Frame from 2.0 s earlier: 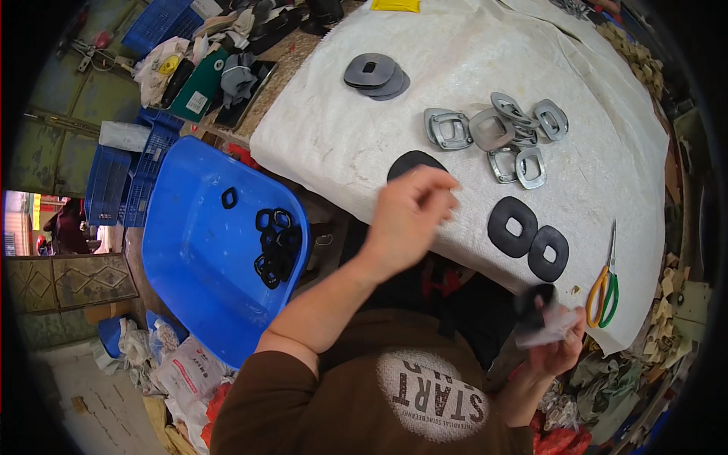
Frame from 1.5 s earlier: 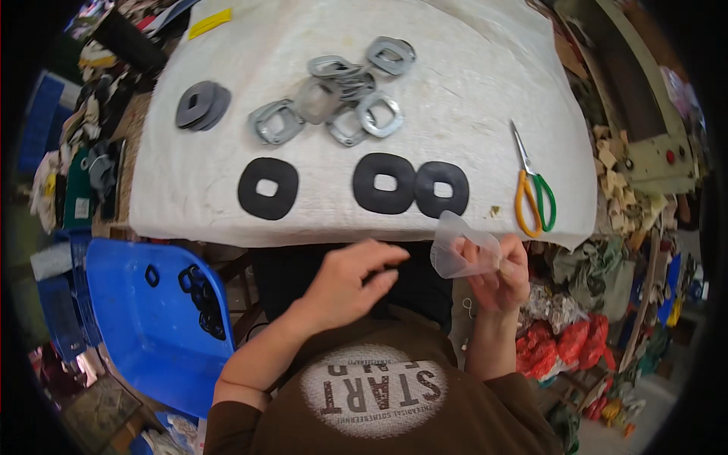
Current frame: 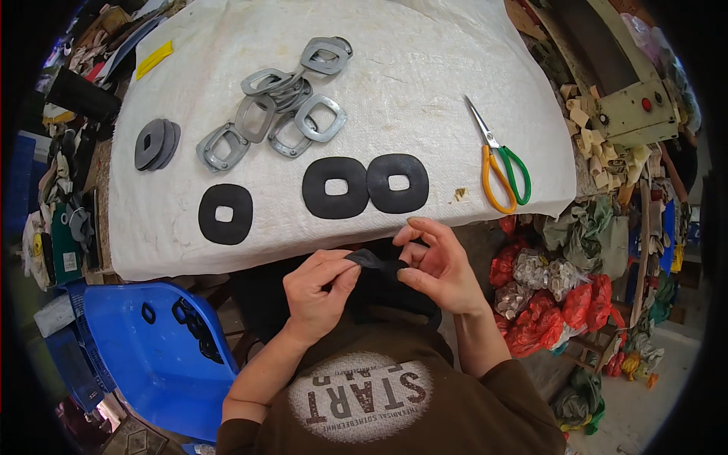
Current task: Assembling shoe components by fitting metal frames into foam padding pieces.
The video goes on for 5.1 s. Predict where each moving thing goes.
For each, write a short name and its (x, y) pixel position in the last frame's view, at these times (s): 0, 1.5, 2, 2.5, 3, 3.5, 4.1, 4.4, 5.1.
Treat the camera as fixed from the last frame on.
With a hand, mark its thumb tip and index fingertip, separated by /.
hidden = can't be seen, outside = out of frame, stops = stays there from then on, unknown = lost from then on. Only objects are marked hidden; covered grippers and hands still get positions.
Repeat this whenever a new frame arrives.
black foam pad with center hole: (375, 264) (370, 241) (367, 240) (369, 241) (350, 242) (362, 244) (207, 198) (176, 213) (177, 222)
left hand: (356, 272)/(355, 262) (348, 249)/(354, 240) (347, 248)/(350, 240) (334, 246)/(339, 240) (346, 254)/(341, 233) (319, 254)/(316, 221) (202, 229)/(193, 207) (177, 243)/(172, 216) (315, 224)/(324, 198)
right hand: (403, 276)/(411, 216) (373, 277)/(409, 200) (374, 250)/(385, 246) (381, 248)/(391, 249) (365, 257)/(372, 254) (390, 261)/(396, 260) (372, 222)/(373, 215) (353, 144)/(351, 122) (337, 117)/(346, 101)

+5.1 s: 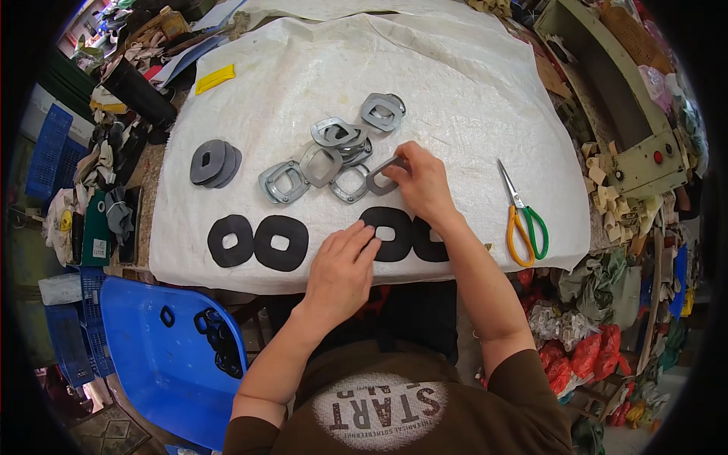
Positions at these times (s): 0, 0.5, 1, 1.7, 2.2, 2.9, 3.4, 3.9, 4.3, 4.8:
silver metal frame: (387, 175) (443, 205) (434, 252) (438, 261) (449, 235) (434, 234) stops
left hand: (363, 263)/(375, 241) (368, 263)/(377, 242) (384, 268)/(392, 247) (417, 261)/(425, 244) (401, 283)/(411, 258) (393, 275)/(403, 258) stops
right hand: (389, 171)/(398, 156) (443, 215)/(457, 212) (440, 257)/(455, 253) (445, 286)/(459, 241) (449, 265)/(463, 215) (437, 266)/(445, 216) stops

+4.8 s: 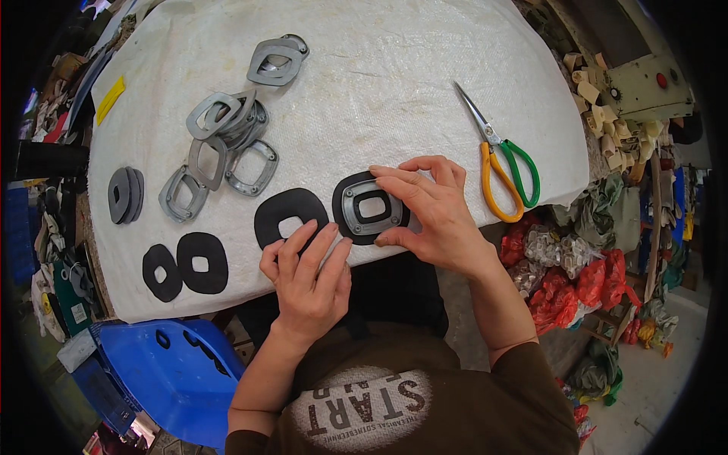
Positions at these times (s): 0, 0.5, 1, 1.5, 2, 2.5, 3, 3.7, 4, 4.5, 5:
silver metal frame: (372, 207) (373, 206) (372, 206) (371, 204) (355, 256) (362, 283) (361, 299) (376, 315) (369, 303) (372, 301) (379, 303)
black foam pad with center hole: (370, 207) (370, 207) (370, 206) (369, 208) (355, 261) (359, 294) (361, 310) (379, 322) (373, 312) (376, 309) (384, 310)
left hand: (338, 263)/(344, 244) (353, 261)/(363, 235) (356, 262)/(365, 235) (353, 266)/(363, 237) (327, 258)/(341, 261) (338, 291)/(350, 283) (337, 301)/(346, 291) (351, 314)/(359, 306) (343, 304)/(352, 295) (350, 310)/(354, 301) (355, 308)/(359, 297)
right hand: (389, 243)/(380, 181) (391, 244)/(381, 182) (391, 234)/(384, 185) (390, 228)/(385, 188) (394, 314)/(407, 241) (392, 265)/(392, 226) (394, 278)/(374, 244) (433, 253)/(369, 265) (438, 251)/(377, 248) (381, 298)/(394, 245) (400, 295)/(393, 254)

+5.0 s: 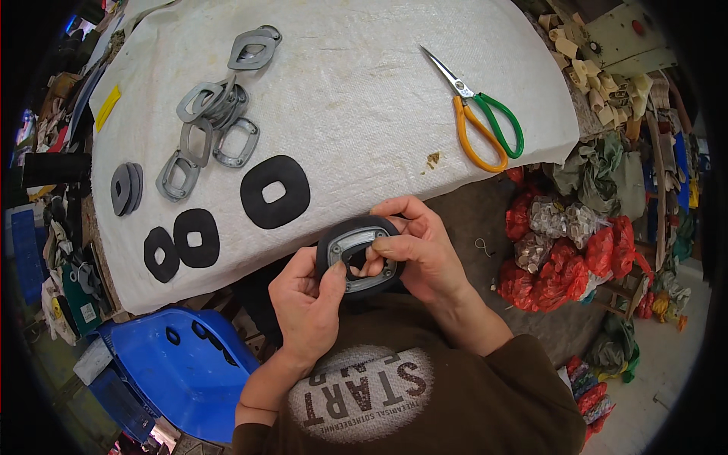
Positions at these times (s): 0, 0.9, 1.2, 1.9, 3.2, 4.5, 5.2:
silver metal frame: (362, 258) (366, 254) (349, 245) (313, 232) (323, 233) (318, 241) (342, 241)
black foam pad with center hole: (358, 254) (363, 250) (347, 242) (311, 230) (321, 231) (316, 238) (338, 237)
scissors with yellow and green handles: (469, 98) (469, 98) (469, 98) (449, 195) (389, 275) (487, 93) (465, 84)
left hand: (338, 264)/(343, 254) (346, 263)/(355, 249) (330, 256)/(339, 251) (299, 250)/(303, 241) (305, 251)/(305, 235) (296, 250)/(307, 239) (322, 253)/(324, 246)
right hand: (382, 248)/(373, 209) (370, 248)/(374, 208) (444, 172)/(458, 133) (437, 244)/(453, 172) (394, 311)/(391, 252) (484, 124)/(499, 93) (347, 247)/(333, 197)

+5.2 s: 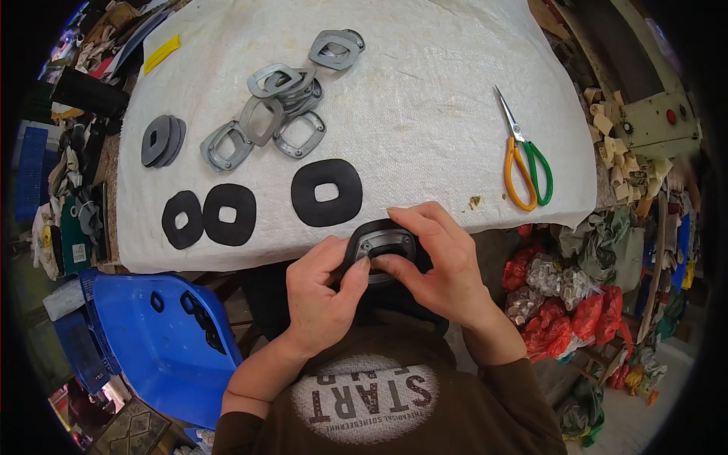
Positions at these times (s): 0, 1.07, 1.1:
right hand: (387, 261)/(393, 213) (397, 253)/(413, 221) (397, 253)/(413, 223)

